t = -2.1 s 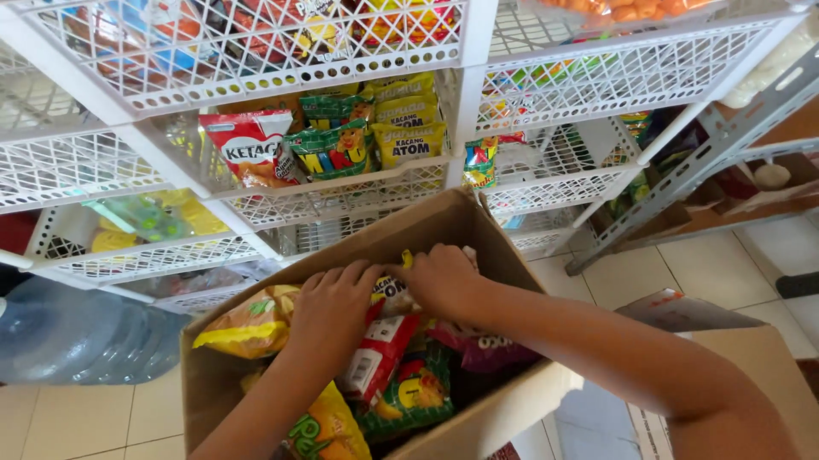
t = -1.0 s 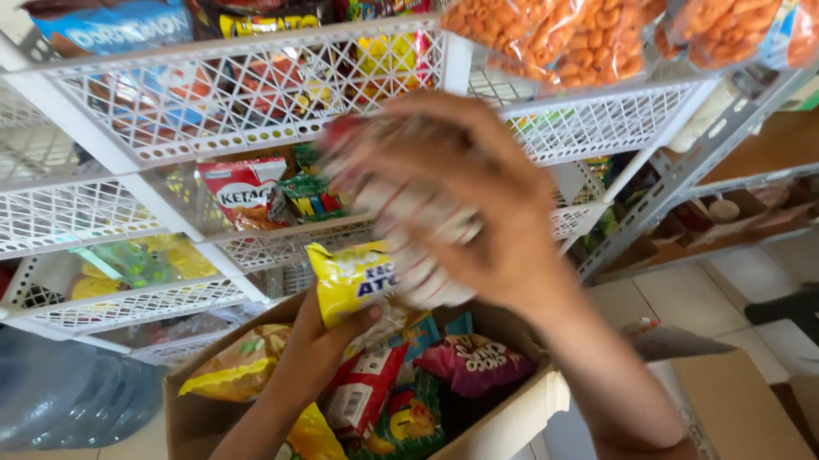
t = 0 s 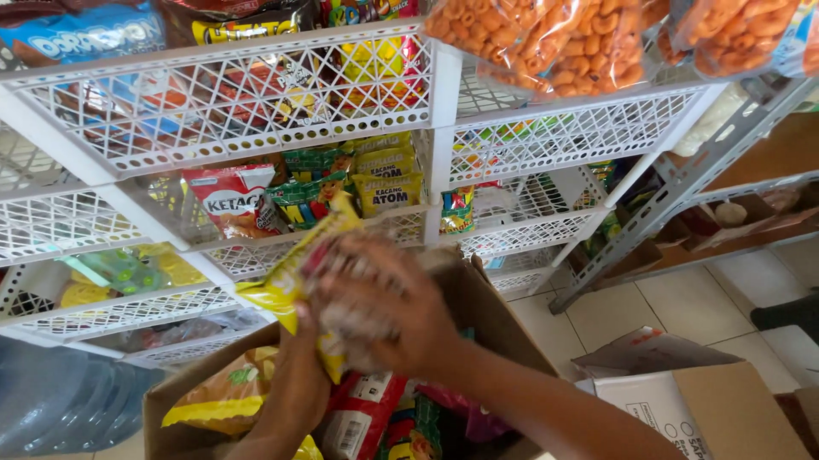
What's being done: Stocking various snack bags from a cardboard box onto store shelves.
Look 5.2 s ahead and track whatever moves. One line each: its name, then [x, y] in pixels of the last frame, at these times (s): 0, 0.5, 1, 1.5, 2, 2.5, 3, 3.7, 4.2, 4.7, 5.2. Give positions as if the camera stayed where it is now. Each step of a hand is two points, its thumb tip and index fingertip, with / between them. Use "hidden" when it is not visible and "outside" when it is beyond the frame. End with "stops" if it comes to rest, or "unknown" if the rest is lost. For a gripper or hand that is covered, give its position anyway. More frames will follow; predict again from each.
checkered cleaning cloth: [352, 294] [331, 323] [353, 308] [438, 271] [370, 330] [333, 298] [431, 295] [372, 328] [364, 319] [484, 313] [631, 282]
yellow Kacang Atom bag: [307, 279] [296, 267] [355, 264] [346, 288] [333, 267] [327, 264] [321, 286] [333, 307] [323, 297] [421, 364] [555, 264]
left hand: [306, 311]/[321, 287] [272, 317]/[315, 289] [321, 324]/[337, 301] [283, 301]/[318, 288] [353, 333]/[333, 284] [337, 329]/[331, 302] [260, 296]/[280, 249] [292, 311]/[319, 242] [341, 335]/[328, 273] [434, 415]/[430, 296] [422, 374]/[421, 312]
right hand: [346, 332]/[330, 282] [343, 359]/[316, 339] [350, 346]/[329, 317] [408, 251]/[409, 205] [360, 329]/[350, 292] [341, 335]/[326, 290] [397, 280]/[393, 229] [357, 356]/[341, 315] [367, 337]/[348, 302] [481, 348]/[460, 316] [613, 275]/[625, 257]

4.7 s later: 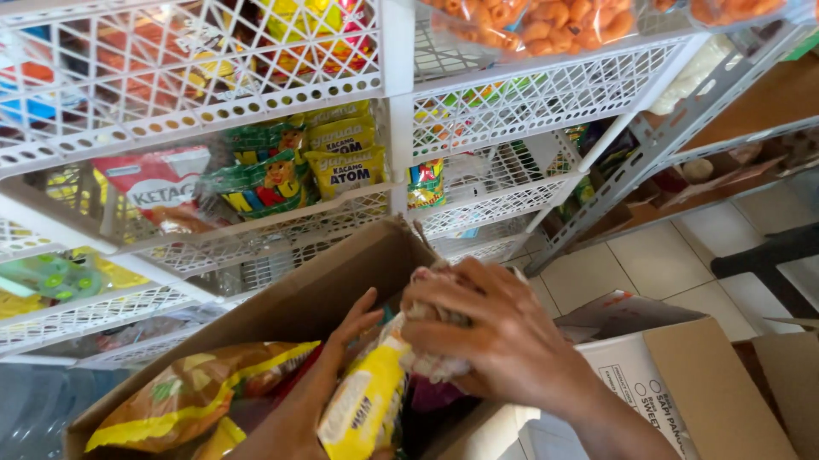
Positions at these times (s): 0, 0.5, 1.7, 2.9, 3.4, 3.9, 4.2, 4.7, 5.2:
checkered cleaning cloth: [438, 326] [596, 274] [394, 141] [400, 140] [408, 167] [401, 152] [406, 168] [406, 177] [412, 181]
yellow Kacang Atom bag: [369, 390] [514, 254] [328, 174] [322, 175] [320, 177] [325, 182] [320, 185] [318, 186] [348, 177]
left hand: [385, 446]/[378, 307] [377, 390]/[372, 322] [313, 170]/[316, 150] [322, 175]/[323, 155] [330, 178]/[330, 163] [322, 185]/[322, 176] [328, 167]/[328, 162] [318, 165]/[317, 161] [346, 179]/[351, 153]
right hand: [437, 364]/[410, 333] [577, 266]/[589, 248] [366, 145]/[364, 143] [359, 176]/[346, 161] [353, 177]/[354, 167] [350, 173]/[346, 167] [358, 183]/[362, 179] [356, 194]/[360, 188] [419, 205]/[381, 175]

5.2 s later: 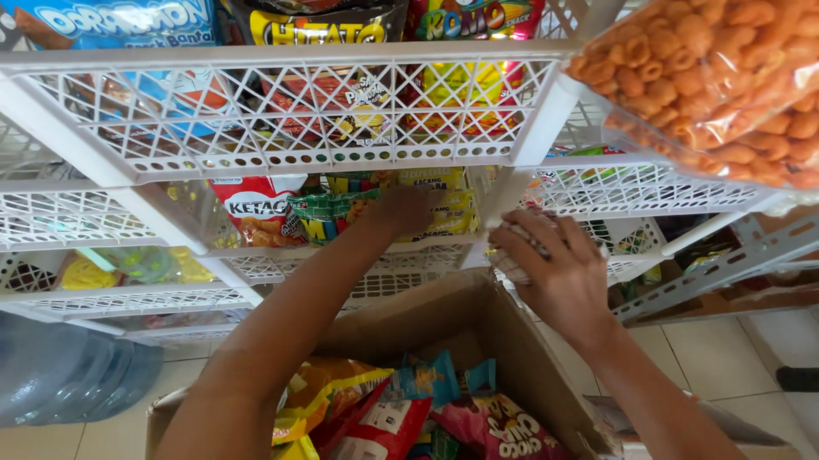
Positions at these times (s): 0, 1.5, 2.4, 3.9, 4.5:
checkered cleaning cloth: [525, 245] [521, 353] [553, 372] [479, 284] [449, 309]
yellow Kacang Atom bag: [438, 217] [454, 296] stops
orange-yellow Golpek snack bag: [326, 394] [448, 318] [418, 311] [385, 336] [345, 314]
left hand: [430, 216]/[440, 192] [336, 348]/[387, 284] [295, 307]/[311, 254] [333, 341]/[390, 325] [285, 333]/[345, 298]
right hand: [523, 268]/[497, 234] [488, 350]/[509, 292] [542, 332]/[538, 305] [471, 283]/[477, 239] [436, 326]/[434, 289]

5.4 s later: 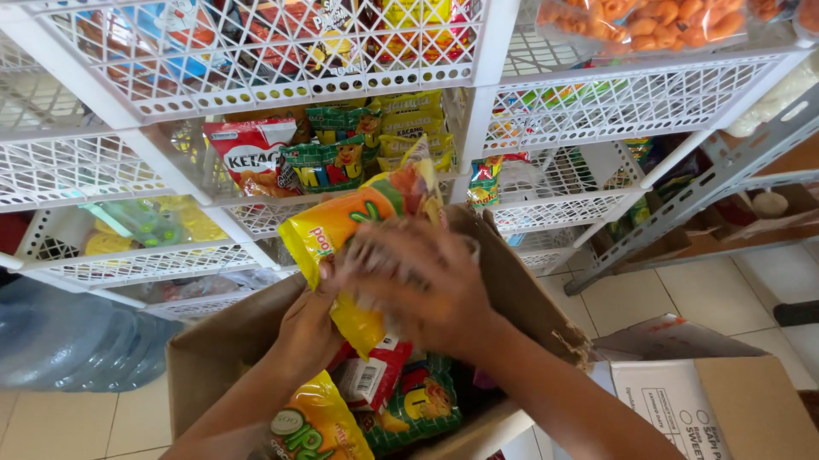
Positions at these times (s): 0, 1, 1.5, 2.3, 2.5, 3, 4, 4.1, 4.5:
checkered cleaning cloth: [390, 266] [388, 309] [382, 290] [355, 344] [437, 248] [433, 243] [465, 322] [468, 316] [402, 339]
orange-yellow Golpek snack bag: [362, 243] [317, 229] [352, 255] [346, 238] [372, 276] [383, 294] [342, 252] [352, 239] [392, 215]
left hand: [319, 265]/[373, 268] [274, 235]/[321, 216] [338, 272]/[373, 271] [307, 265]/[363, 258] [359, 301]/[381, 266] [358, 290]/[385, 285] [255, 235]/[309, 214] [266, 227]/[271, 202] [387, 287]/[343, 201]
right hand: [379, 289]/[350, 269] [388, 334]/[372, 336] [374, 341]/[374, 286] [362, 366]/[338, 379] [421, 258]/[423, 233] [433, 246]/[419, 221] [421, 318]/[404, 260] [430, 297]/[426, 242] [387, 351]/[377, 329]

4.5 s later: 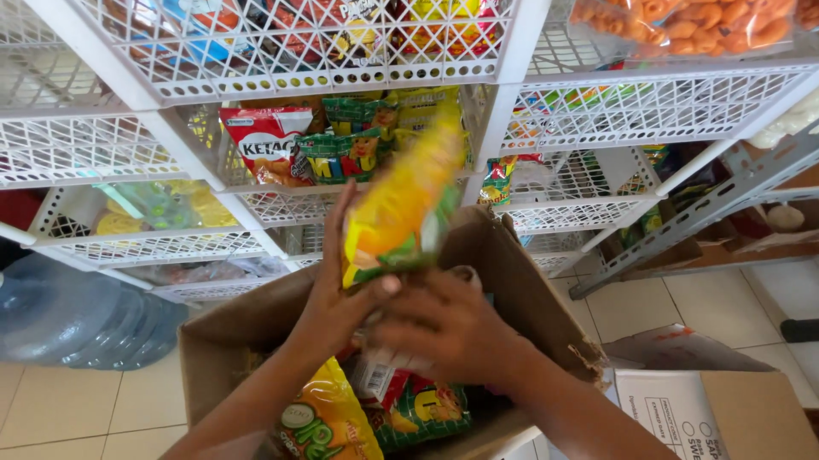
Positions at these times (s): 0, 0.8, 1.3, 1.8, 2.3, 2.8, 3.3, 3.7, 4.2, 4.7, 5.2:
checkered cleaning cloth: [409, 332] [485, 292] [477, 294] [516, 248] [435, 224] [417, 227] [513, 202] [515, 284] [727, 221] [593, 183] [598, 187]
orange-yellow Golpek snack bag: [403, 204] [385, 239] [377, 255] [412, 269] [378, 265] [311, 214] [269, 206] [397, 275] [627, 239] [539, 189] [567, 170]
left hand: [396, 279]/[353, 189] [325, 263]/[328, 228] [317, 248]/[327, 228] [411, 298]/[380, 221] [387, 274]/[344, 203] [242, 232]/[296, 198] [158, 255]/[214, 185] [296, 262]/[336, 253] [420, 302]/[408, 228] [406, 298]/[397, 239] [374, 311]/[362, 248]
right hand: [393, 343]/[385, 322] [439, 278]/[444, 220] [432, 285]/[434, 230] [508, 272]/[558, 225] [435, 251]/[426, 205] [410, 276]/[379, 243] [506, 216]/[494, 190] [474, 282]/[472, 221] [667, 255]/[694, 236] [583, 209]/[569, 191] [599, 167]/[606, 159]

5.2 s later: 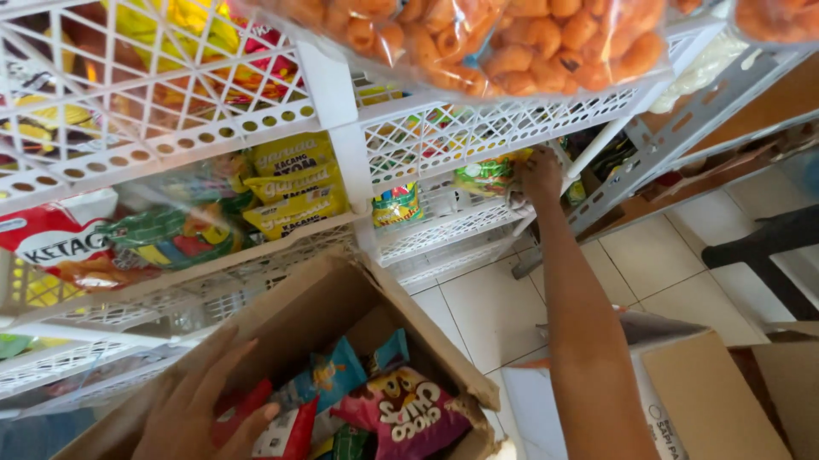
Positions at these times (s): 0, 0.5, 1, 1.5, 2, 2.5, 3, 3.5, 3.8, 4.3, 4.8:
checkered cleaning cloth: [525, 185] [505, 190] [485, 195] [466, 200] [467, 203] [388, 372] [267, 305] [250, 343] [202, 362] outside [264, 353]
orange-yellow Golpek snack bag: [490, 174] hidden hidden hidden hidden [388, 254] stops
red Ketagi snack bag: [284, 434] [284, 434] [284, 434] [284, 434] [284, 434] [325, 410] [295, 398] [265, 327] [215, 314] [267, 283] [258, 307]
left hand: [273, 407]/[245, 334] [271, 384]/[248, 336] [270, 389]/[251, 341] [272, 398]/[256, 349] [270, 406]/[258, 348] [330, 450]/[330, 377] [268, 442]/[259, 423] [172, 395]/[170, 398] [112, 398]/[133, 386] [136, 401]/[151, 364] [174, 408]/[171, 417]
right hand: [521, 164]/[528, 155] [468, 121]/[474, 114] [451, 158]/[459, 148] [460, 156]/[469, 146] [459, 187]/[470, 168] [442, 389]/[360, 371] [285, 315]/[228, 295] [269, 356]/[215, 308] [232, 385]/[166, 366] outside [280, 385]/[229, 362]

